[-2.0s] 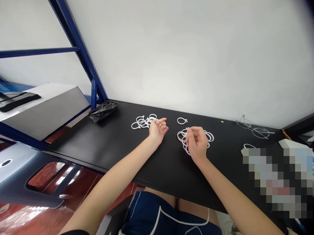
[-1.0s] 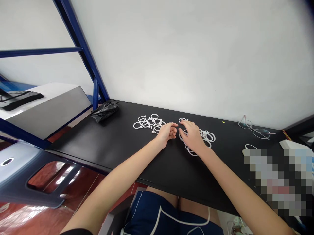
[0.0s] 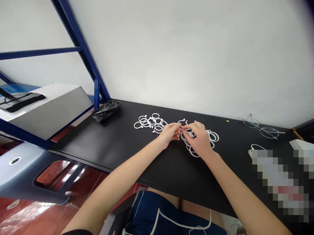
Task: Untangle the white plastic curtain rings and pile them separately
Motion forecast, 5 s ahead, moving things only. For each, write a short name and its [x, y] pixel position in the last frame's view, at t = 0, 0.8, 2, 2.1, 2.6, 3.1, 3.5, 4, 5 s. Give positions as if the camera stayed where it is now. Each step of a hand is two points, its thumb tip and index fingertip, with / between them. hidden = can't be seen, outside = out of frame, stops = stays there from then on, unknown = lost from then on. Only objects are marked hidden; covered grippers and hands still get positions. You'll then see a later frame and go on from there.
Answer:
white plastic curtain ring: [182, 124] [186, 127] [190, 133] [191, 132] [189, 128] [187, 129] [184, 130] stops
left hand: [181, 123]/[182, 128] [189, 129]/[184, 137] [191, 129]/[185, 139] [191, 129]/[189, 138] [191, 126]/[191, 132] [186, 125]/[189, 131] [181, 126]/[182, 134] [179, 128]/[180, 136] [180, 128]/[178, 136]
right hand: [183, 129]/[182, 130] [189, 124]/[186, 120] [190, 124]/[189, 128] [191, 124]/[190, 128] [196, 121]/[192, 127] [193, 125]/[193, 136] [188, 126]/[190, 137] [188, 127]/[189, 139] [187, 128]/[189, 139]

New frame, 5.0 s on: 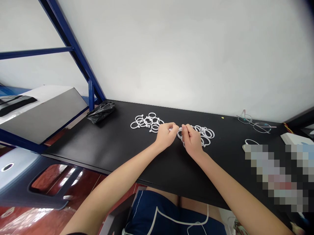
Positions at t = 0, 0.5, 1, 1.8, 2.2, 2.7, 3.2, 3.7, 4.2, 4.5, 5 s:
white plastic curtain ring: [178, 129] [176, 126] [159, 121] hidden hidden hidden hidden hidden hidden hidden hidden
white plastic curtain ring: hidden hidden hidden [182, 133] [182, 134] [186, 128] [187, 127] [182, 126] [172, 121] [178, 127] [182, 127]
left hand: [176, 127]/[174, 134] [174, 116]/[179, 132] [158, 115]/[167, 117] [158, 116]/[166, 118] [165, 116]/[171, 120] [173, 120]/[177, 124] [177, 119]/[183, 124] [183, 125]/[183, 128] [176, 118]/[178, 123] [180, 119]/[186, 130] [183, 122]/[187, 132]
right hand: [183, 126]/[185, 137] [183, 127]/[183, 137] [177, 130]/[178, 133] [178, 134]/[177, 132] [179, 134]/[177, 132] [183, 126]/[182, 126] [184, 127]/[185, 126] [183, 128]/[183, 125] [182, 127]/[181, 125] [181, 127]/[181, 122] [180, 128]/[178, 122]

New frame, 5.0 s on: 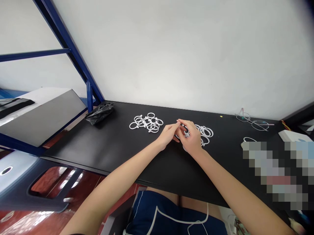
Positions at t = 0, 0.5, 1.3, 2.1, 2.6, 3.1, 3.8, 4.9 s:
white plastic curtain ring: [181, 127] [181, 128] [180, 128] [181, 127] [179, 126] [180, 127] [180, 127] [173, 122]
left hand: [181, 121]/[186, 131] [182, 122]/[186, 131] [184, 132]/[183, 122] [184, 134]/[183, 124] [185, 134]/[183, 125] [186, 135]/[183, 127] [187, 134]/[182, 128] [178, 126]/[176, 120]

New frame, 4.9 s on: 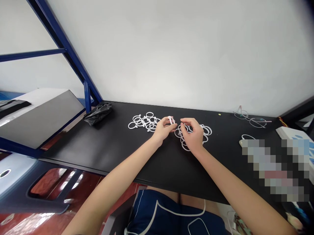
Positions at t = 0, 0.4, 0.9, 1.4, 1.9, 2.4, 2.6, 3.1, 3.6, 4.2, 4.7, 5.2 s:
white plastic curtain ring: hidden hidden hidden [182, 131] [181, 128] [181, 126] [181, 125] [188, 122] [191, 121] [192, 123] [183, 120] [181, 119]
left hand: [177, 125]/[174, 119] [159, 119]/[166, 118] [159, 118]/[166, 118] [164, 120]/[169, 120] [174, 124]/[177, 125] [179, 127]/[181, 128] [180, 127]/[181, 128] [181, 128]/[183, 128] [180, 127]/[182, 127] [184, 128]/[186, 130] [181, 125]/[182, 120] [182, 124]/[184, 126]
right hand: [183, 123]/[180, 122] [180, 125]/[178, 125] [179, 132]/[174, 130] [181, 131]/[175, 130] [184, 125]/[180, 126] [184, 123]/[183, 123] [185, 122]/[184, 123] [188, 118]/[189, 120] [192, 116]/[191, 122] [189, 119]/[192, 121] [189, 116]/[186, 117] [184, 120]/[183, 115]

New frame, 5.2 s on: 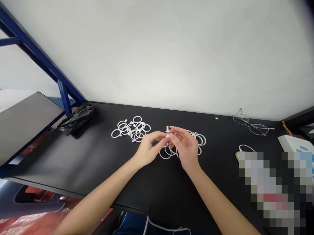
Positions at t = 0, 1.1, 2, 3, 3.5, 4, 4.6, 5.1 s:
white plastic curtain ring: [168, 133] [170, 143] [169, 145] [171, 140] [141, 127] hidden hidden hidden
white plastic curtain ring: [165, 153] [165, 153] [165, 153] [165, 153] [165, 153] [166, 143] [165, 138] [166, 140]
left hand: [168, 139]/[171, 141] [172, 152]/[175, 137] [173, 156]/[177, 143] [172, 142]/[176, 138] [136, 123]/[148, 123] [149, 124]/[155, 126] [163, 131]/[172, 140] [161, 138]/[167, 147]
right hand: [170, 135]/[169, 129] [176, 141]/[173, 139] [178, 145]/[176, 145] [178, 138]/[176, 137] [162, 155]/[158, 149] [166, 147]/[163, 147] [166, 147]/[162, 148] [169, 148]/[171, 139]

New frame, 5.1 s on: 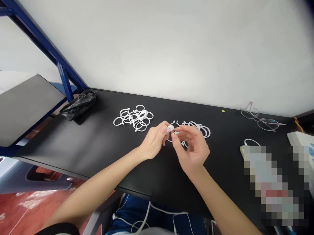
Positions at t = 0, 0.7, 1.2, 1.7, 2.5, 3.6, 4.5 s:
white plastic curtain ring: [170, 129] [168, 134] [165, 134] [165, 133] [166, 134] [147, 120] hidden
white plastic curtain ring: hidden [171, 138] [171, 138] [171, 138] [171, 138] [171, 138] [172, 130]
left hand: [166, 126]/[171, 136] [166, 129]/[170, 135] [160, 126]/[165, 136] [160, 125]/[166, 137] [161, 125]/[166, 137] [151, 116]/[157, 115] [170, 125]/[171, 126]
right hand: [173, 137]/[177, 128] [173, 136]/[169, 135] [171, 136]/[165, 135] [172, 136]/[165, 135] [172, 137]/[167, 135] [170, 138]/[162, 137] [174, 136]/[169, 136]

